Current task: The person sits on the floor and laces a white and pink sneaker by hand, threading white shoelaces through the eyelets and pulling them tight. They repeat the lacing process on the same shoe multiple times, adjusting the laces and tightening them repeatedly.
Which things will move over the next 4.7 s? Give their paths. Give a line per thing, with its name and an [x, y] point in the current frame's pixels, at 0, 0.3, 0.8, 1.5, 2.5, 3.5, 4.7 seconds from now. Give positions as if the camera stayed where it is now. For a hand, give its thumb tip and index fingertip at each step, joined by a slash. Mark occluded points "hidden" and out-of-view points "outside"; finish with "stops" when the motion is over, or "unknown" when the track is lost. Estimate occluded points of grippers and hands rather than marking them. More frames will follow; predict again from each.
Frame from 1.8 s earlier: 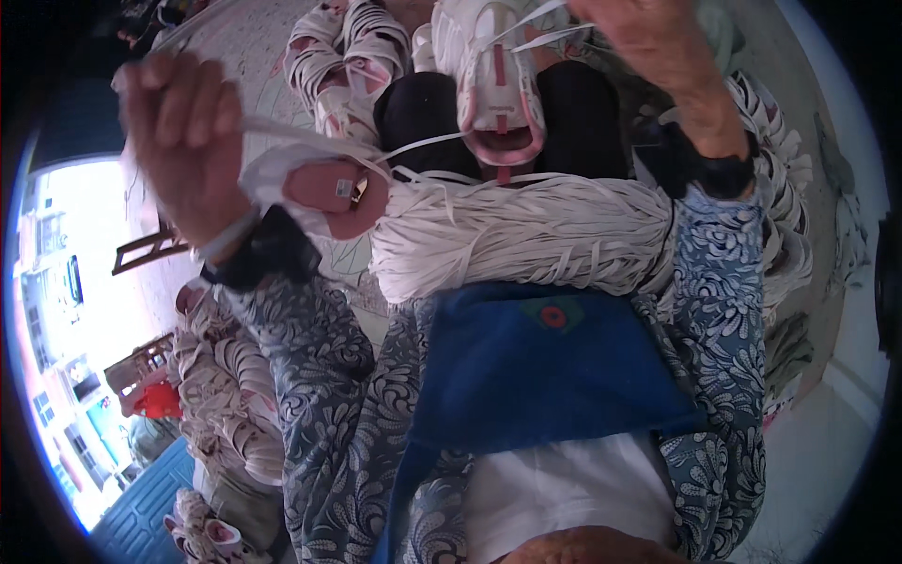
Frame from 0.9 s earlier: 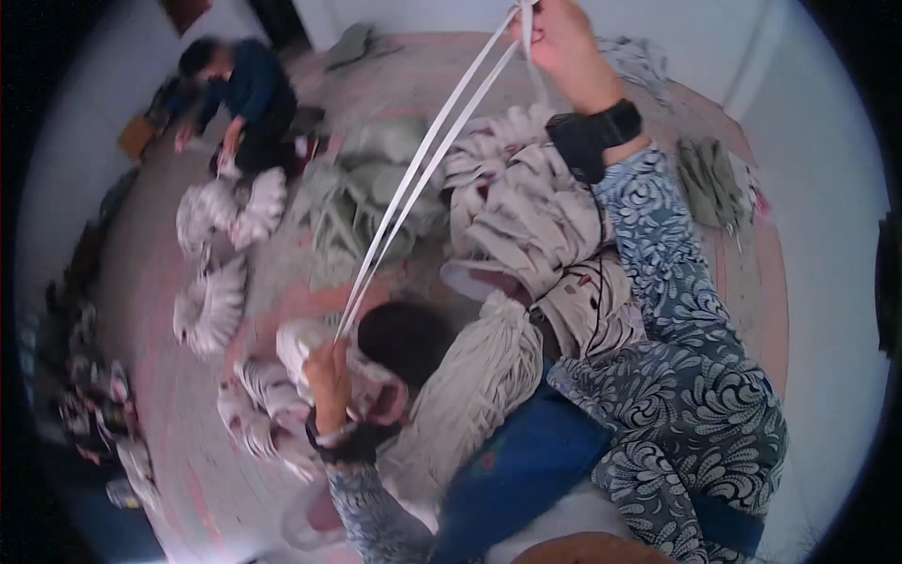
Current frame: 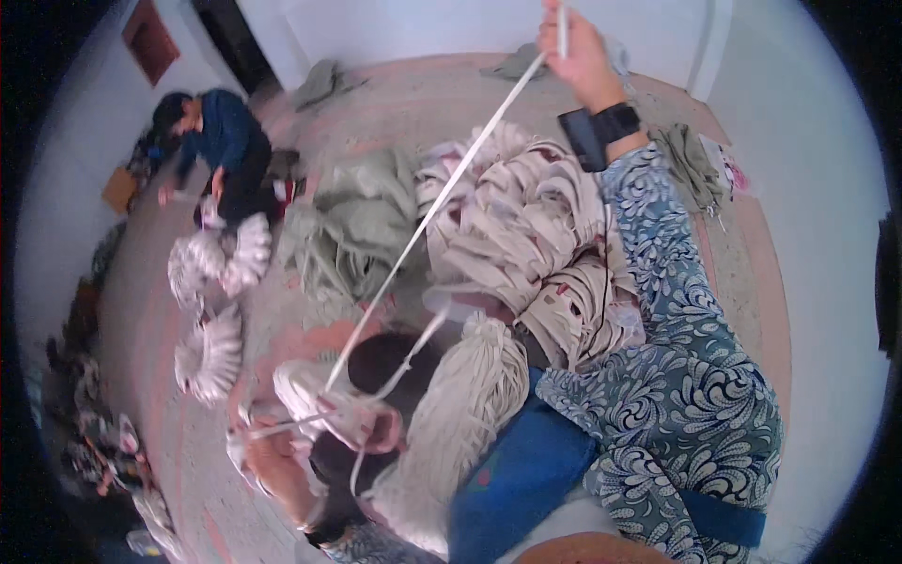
white and pink sneaker: [335, 406] [335, 406] [317, 392] [329, 400] stops
white shoelace: [437, 211] [324, 397] [304, 407] [312, 406] [304, 372] [307, 376] [322, 370]
left hand: [256, 422]/[267, 412] outside outside [294, 416]/[306, 414] [306, 383]/[300, 376] [299, 389]/[297, 388] [308, 385]/[304, 381]
right hand: [560, 22]/[552, 5] [469, 100]/[462, 122] [318, 356]/[327, 346] [314, 367]/[319, 359] [321, 364]/[327, 351] [318, 365]/[326, 352] [314, 349]/[332, 347]

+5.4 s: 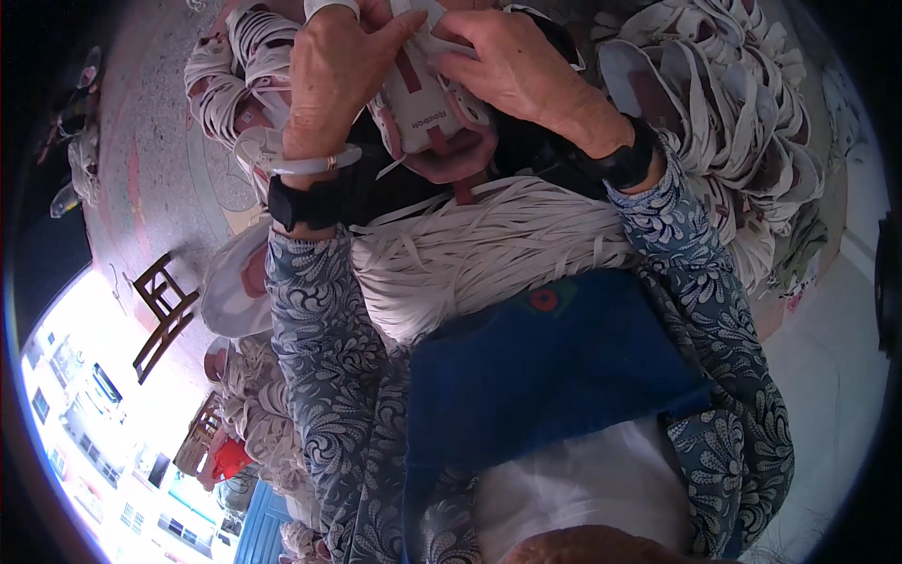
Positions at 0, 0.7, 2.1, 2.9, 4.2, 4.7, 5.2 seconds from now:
white and pink sneaker: [420, 82] [412, 79] [398, 83] [398, 64] stops
white shoelace: [420, 28] [425, 52] [382, 208] [214, 292] [388, 87] [379, 63] [357, 117]
left hand: [413, 15]/[371, 37] [378, 89]/[356, 83] [365, 350]/[402, 331] [217, 324]/[218, 287] [120, 310]/[157, 262] [143, 307]/[184, 292] [150, 300]/[198, 302]
right hand: [438, 57]/[472, 56] [450, 67]/[440, 48] [440, 129]/[437, 114] [300, 51]/[230, 63] unknown

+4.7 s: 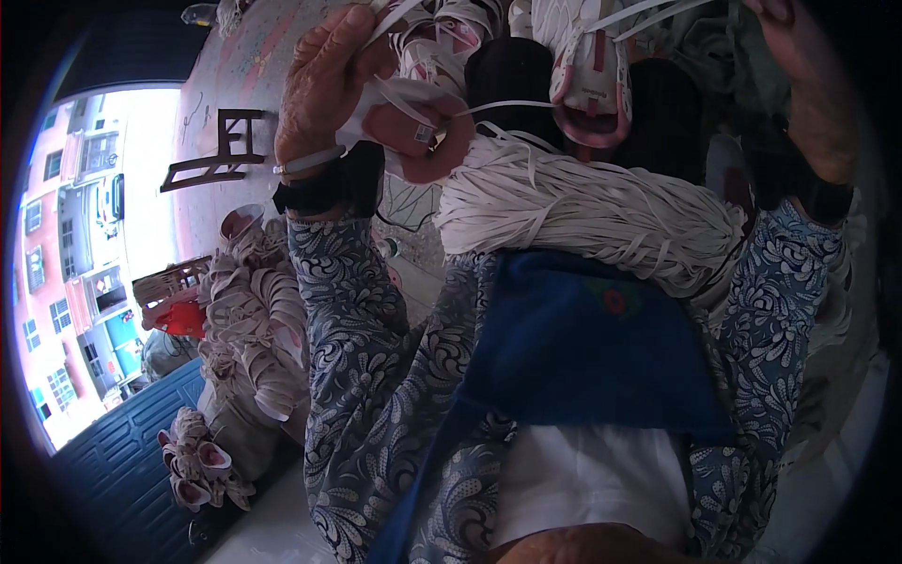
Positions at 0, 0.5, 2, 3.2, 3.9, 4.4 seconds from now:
white shoelace: [634, 17] [651, 8] [638, 70] [524, 67] [644, 101] [638, 63]
left hand: [341, 13]/[373, 40] [341, 21]/[362, 64] [667, 156]/[687, 153] [204, 252]/[204, 242] [543, 35]/[547, 17] [554, 48]/[543, 66]

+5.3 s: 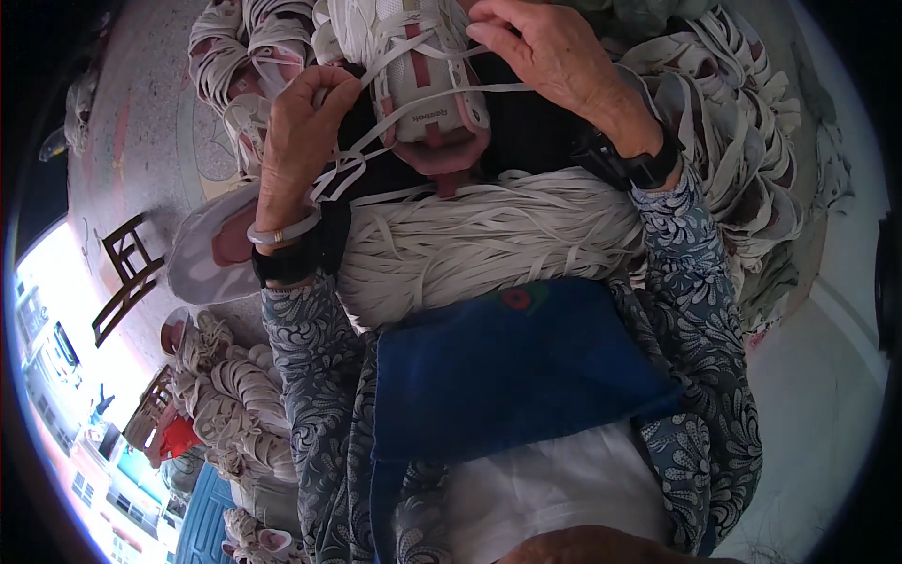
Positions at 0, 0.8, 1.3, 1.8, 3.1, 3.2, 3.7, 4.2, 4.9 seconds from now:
white shoelace: [409, 48] [415, 43] [407, 41] [424, 32] [420, 32] [413, 32] [423, 30] [414, 30] [398, 27]
left hand: [353, 78]/[351, 83] [283, 81]/[287, 69] [363, 83]/[361, 81] [361, 63]/[360, 60] [395, 63]/[372, 44] [383, 66]/[371, 43] [376, 56]/[381, 40] [390, 60]/[397, 43] [414, 77]/[399, 72]
right hand: [481, 30]/[488, 24] [559, 14]/[559, 8] [472, 36]/[474, 24] [512, 11]/[516, 3] [488, 89]/[489, 75] [485, 91]/[487, 68] [484, 48]/[492, 41] [459, 34]/[476, 39] [472, 46]/[475, 25]

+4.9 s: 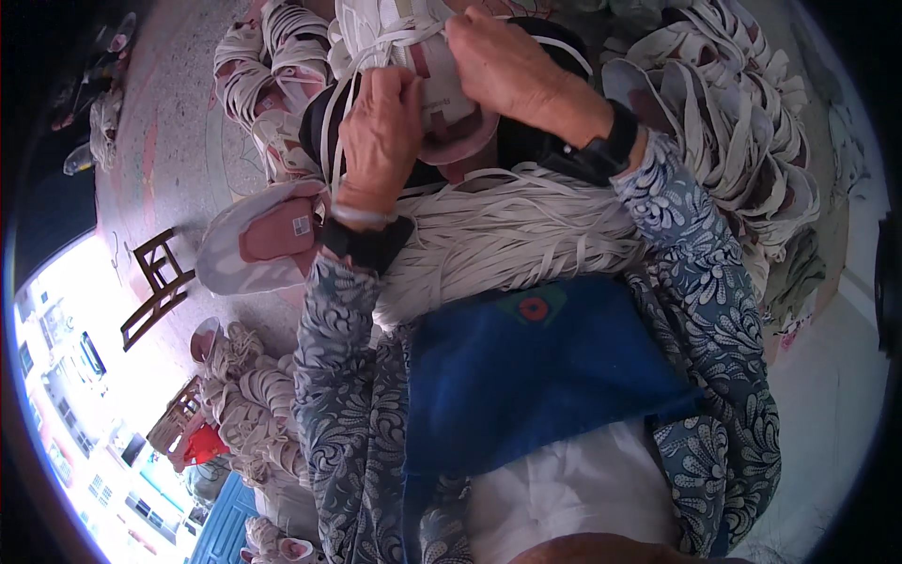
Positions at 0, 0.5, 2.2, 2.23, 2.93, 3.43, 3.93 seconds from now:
white and pink sneaker: [423, 68] [425, 53] [413, 52] [415, 53] [409, 50] [415, 57] [415, 57]
white shoelace: [402, 39] [411, 33] [446, 100] [447, 101] [438, 102] [444, 126] [456, 78]
left hand: [420, 84]/[406, 80] [431, 67]/[417, 65] [476, 182]/[500, 216] [471, 184]/[496, 220] [470, 225]/[480, 261] [447, 270]/[459, 297] [524, 242]/[527, 255]
right hand: [472, 53]/[472, 33] [469, 55]/[455, 37] [476, 112]/[472, 79] [474, 105]/[471, 76] [436, 39]/[433, 24] [456, 14]/[472, 16] [452, 88]/[435, 117]

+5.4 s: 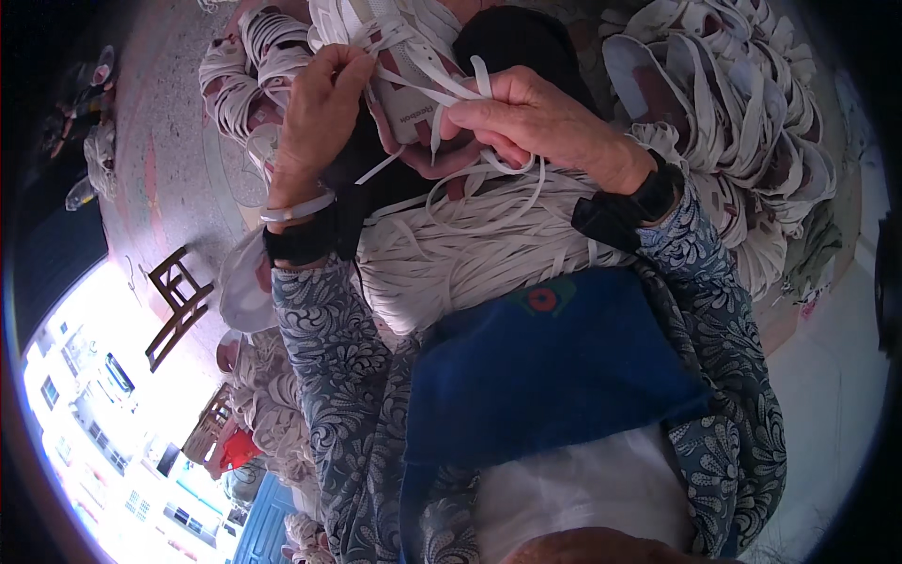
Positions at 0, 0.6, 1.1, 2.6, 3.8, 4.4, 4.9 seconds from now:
white and pink sneaker: [409, 73] [402, 72] [406, 76] [383, 79] [383, 79] [404, 88] [411, 86]
white shoelace: [437, 87] [445, 78] [430, 79] [437, 118] [391, 51] [394, 49] [375, 58]
left hand: [367, 57]/[364, 60] [359, 56]/[361, 64] [373, 84]/[350, 75] [463, 189]/[504, 205] [163, 426]/[158, 417] [351, 104]/[357, 108] [305, 94]/[305, 79]
right hand: [452, 118]/[453, 141] [481, 95]/[483, 133] [462, 120]/[478, 84] [421, 105]/[419, 136] outside [475, 105]/[474, 75] [518, 121]/[520, 109]

